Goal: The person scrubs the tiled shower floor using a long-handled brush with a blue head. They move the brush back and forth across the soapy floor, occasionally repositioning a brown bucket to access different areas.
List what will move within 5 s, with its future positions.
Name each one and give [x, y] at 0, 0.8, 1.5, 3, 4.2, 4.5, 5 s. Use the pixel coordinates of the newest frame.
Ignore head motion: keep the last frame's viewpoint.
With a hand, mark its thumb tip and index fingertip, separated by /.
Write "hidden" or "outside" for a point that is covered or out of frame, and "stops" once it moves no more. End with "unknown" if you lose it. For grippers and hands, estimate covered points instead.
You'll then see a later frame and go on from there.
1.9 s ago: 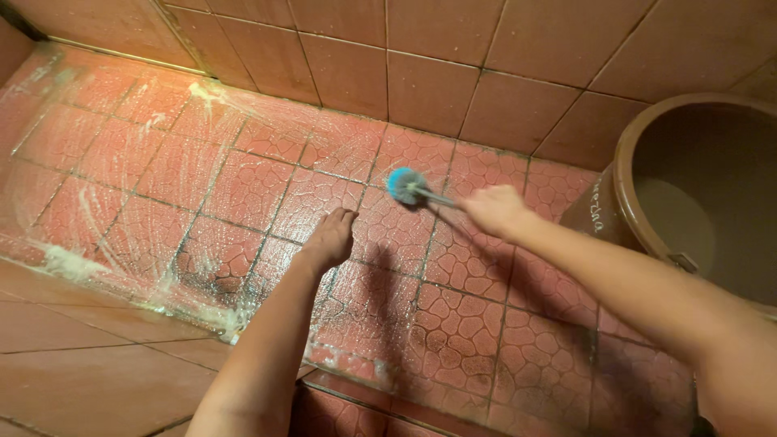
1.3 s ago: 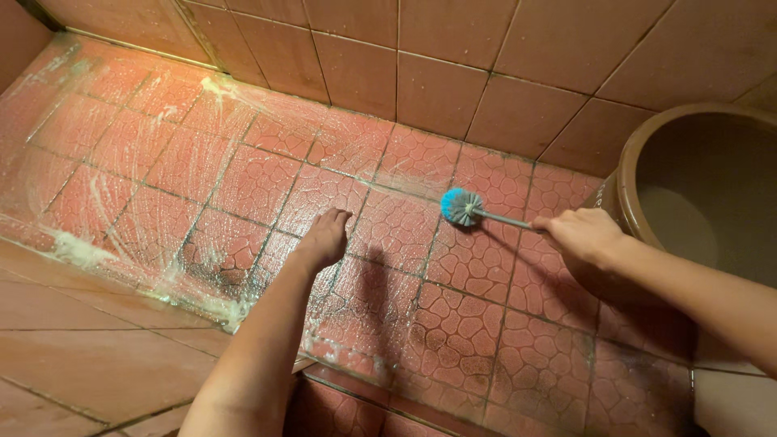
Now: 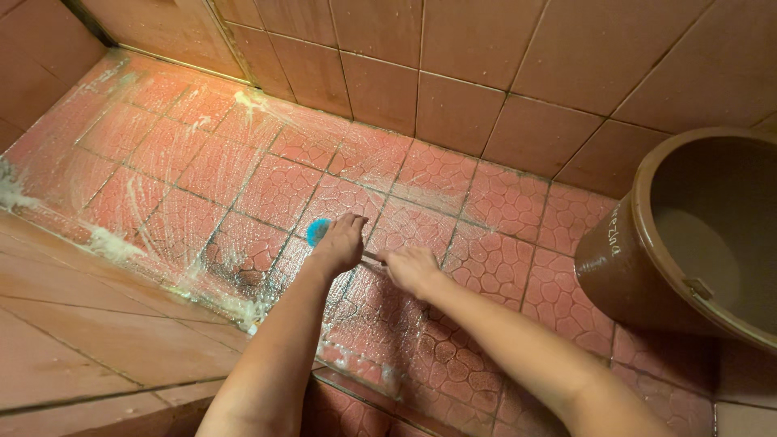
long-handled scrub brush with blue head: [362, 254] [367, 253] [404, 275] [492, 250] [479, 179] [509, 223] [404, 210]
left hand: [357, 237]/[364, 218] [361, 240]/[365, 216] [359, 239]/[367, 217] [363, 242]/[373, 227] stops
right hand: [395, 265]/[382, 257] [411, 273]/[404, 266] [453, 301]/[441, 286] [549, 285]/[534, 271] [509, 207]/[507, 198] [552, 273]/[544, 254] [440, 254]/[430, 244]

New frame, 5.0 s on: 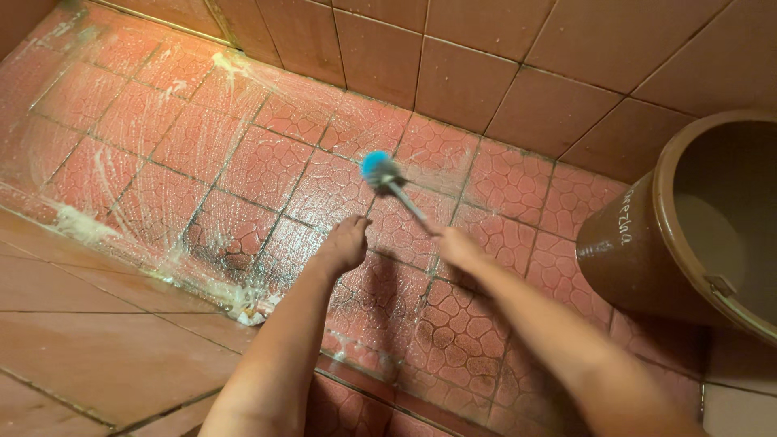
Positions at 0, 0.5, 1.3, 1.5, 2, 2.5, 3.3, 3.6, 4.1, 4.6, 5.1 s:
long-handled scrub brush with blue head: [399, 195] [527, 243] [568, 328] [541, 319] [539, 326] [478, 313] [468, 361] [458, 368] [547, 407] [538, 395] [470, 394]
left hand: [358, 237]/[368, 221] [369, 233]/[379, 217] [376, 235]/[385, 220] [380, 238]/[388, 223] [392, 241]/[402, 227] [410, 246]/[416, 231] [405, 249]/[410, 232] [406, 253]/[412, 236] [410, 255]/[417, 240] [438, 297]/[451, 283] [471, 315]/[485, 303]
right hand: [437, 243]/[426, 231] [529, 300]/[536, 281] [652, 375]/[627, 344] [616, 367]/[594, 338] [621, 382]/[598, 347] [553, 361]/[537, 335] [555, 400]/[525, 375] [540, 406]/[515, 379] outside/[615, 420] outside/[607, 412] outside/[530, 410]

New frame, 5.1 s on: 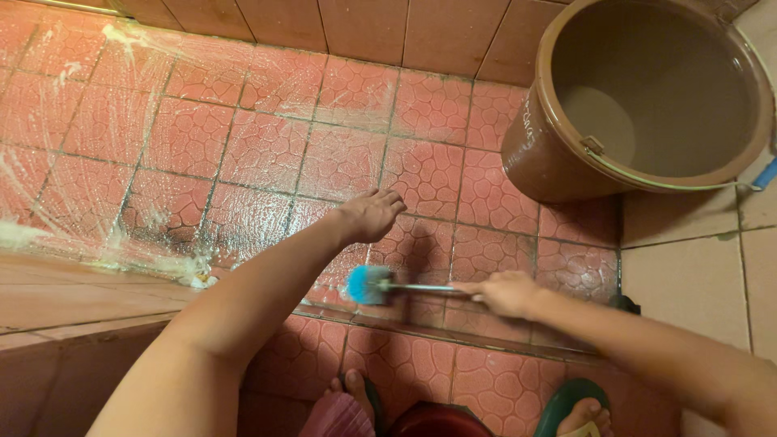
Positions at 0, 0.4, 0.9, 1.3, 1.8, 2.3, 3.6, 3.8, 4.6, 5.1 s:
long-handled scrub brush with blue head: [406, 288] [511, 311] [389, 297] [533, 321] [316, 286] [461, 308] [463, 313] [340, 292] [507, 319] [325, 290]
left hand: [388, 216]/[402, 205] [371, 209]/[385, 199] [375, 201]/[387, 187] [356, 199]/[369, 187] [360, 198]/[370, 184] [360, 195]/[370, 182] [360, 192]/[364, 177] [365, 195]/[370, 179] [358, 196]/[361, 180] [358, 198]/[360, 182]
right hand: [481, 303]/[459, 288] [601, 320]/[563, 303] [463, 310]/[439, 296] [619, 330]/[583, 313] [388, 302]/[370, 292] [541, 312]/[505, 300] [541, 323]/[511, 307] [409, 306]/[385, 295] [596, 330]/[565, 314] [389, 308]/[369, 292]

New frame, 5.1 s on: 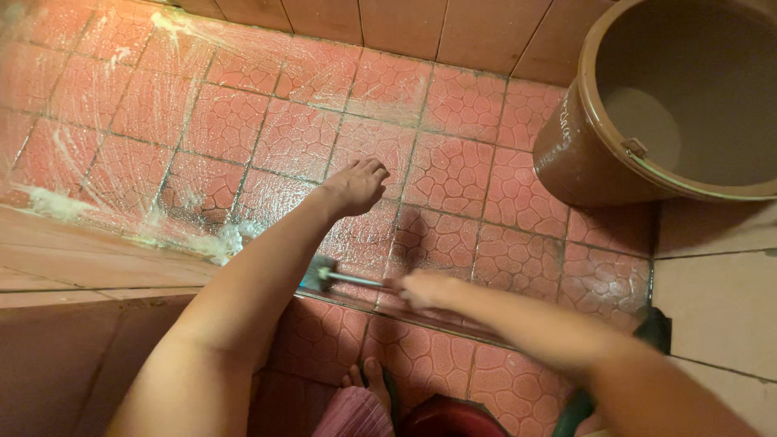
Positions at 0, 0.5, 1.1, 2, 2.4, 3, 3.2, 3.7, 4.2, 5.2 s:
long-handled scrub brush with blue head: [344, 278] [429, 298] [306, 266] [350, 278] [518, 279] [413, 265] [507, 263] [367, 261] [500, 248] [443, 228]
left hand: [382, 189]/[384, 173] [371, 186]/[374, 171] [349, 181]/[348, 169] [368, 180]/[367, 167] [363, 179]/[362, 165] [364, 182]/[364, 169] [354, 181]/[352, 169] stops
right hand: [406, 300]/[386, 283] [498, 316]/[470, 297] [373, 288]/[356, 278] [416, 301]/[396, 284] [604, 304]/[573, 283] [485, 291]/[466, 272] [582, 296]/[555, 269] [440, 287]/[422, 268] [575, 283]/[551, 258] [507, 265]/[491, 241]

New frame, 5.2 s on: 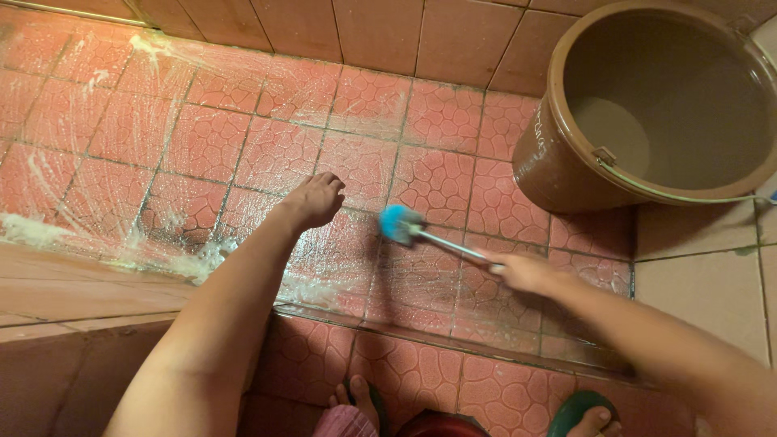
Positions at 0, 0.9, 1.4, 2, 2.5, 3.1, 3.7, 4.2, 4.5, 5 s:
long-handled scrub brush with blue head: [431, 239] [435, 232] [569, 253] [472, 238] [557, 286] [582, 328] [569, 321] [437, 307] [592, 339] [438, 307]
left hand: [343, 197]/[341, 185] [394, 188]/[394, 178] [415, 190]/[415, 179] [429, 193]/[429, 183] [431, 193]/[431, 182] [413, 189]/[412, 180] [429, 190]/[428, 181] [401, 193]/[401, 184] [411, 195]/[411, 185] [422, 197]/[422, 187]
right hand: [496, 274]/[479, 250] [499, 277]/[482, 255] [632, 311]/[617, 280] [533, 290]/[520, 263] [638, 338]/[612, 309] [681, 346]/[639, 326] [653, 315]/[612, 306] [512, 328]/[485, 309] [690, 363]/[651, 338] [514, 328]/[488, 309]

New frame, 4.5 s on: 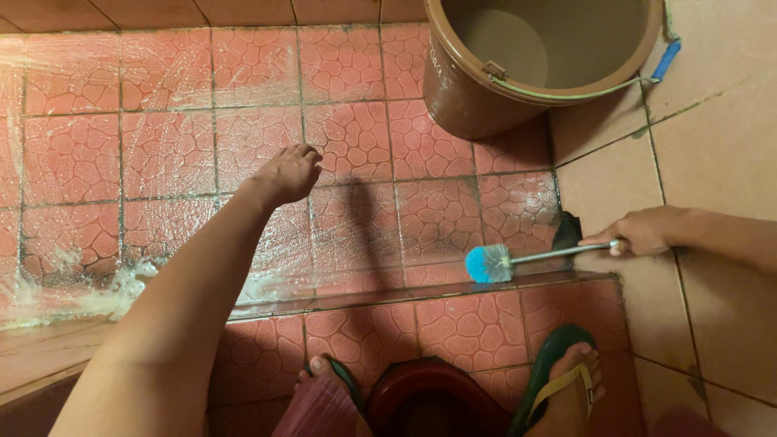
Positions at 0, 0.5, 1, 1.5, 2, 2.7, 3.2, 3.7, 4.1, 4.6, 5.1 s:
long-handled scrub brush with blue head: [524, 260] [377, 273] [584, 241] [537, 235] [449, 270] [483, 264] [504, 254] [450, 266] [532, 246] [426, 262] [500, 238]
left hand: [318, 167]/[317, 156] [330, 166]/[329, 156] [327, 164]/[326, 154] [328, 168]/[326, 156] [332, 167]/[330, 157] [347, 170]/[347, 164] [348, 173]/[345, 166] [339, 171]/[338, 167] [344, 171]/[342, 167] [338, 169]/[337, 164] [334, 169]/[331, 163]
right hand: [606, 257]/[572, 245] [453, 272]/[426, 261] [634, 227]/[620, 225] [513, 235]/[522, 233] [356, 291]/[364, 294] [400, 276]/[402, 278] [417, 237]/[425, 249] [355, 264]/[356, 265] [450, 224]/[456, 233] [332, 298]/[331, 297] [408, 257]/[405, 256]

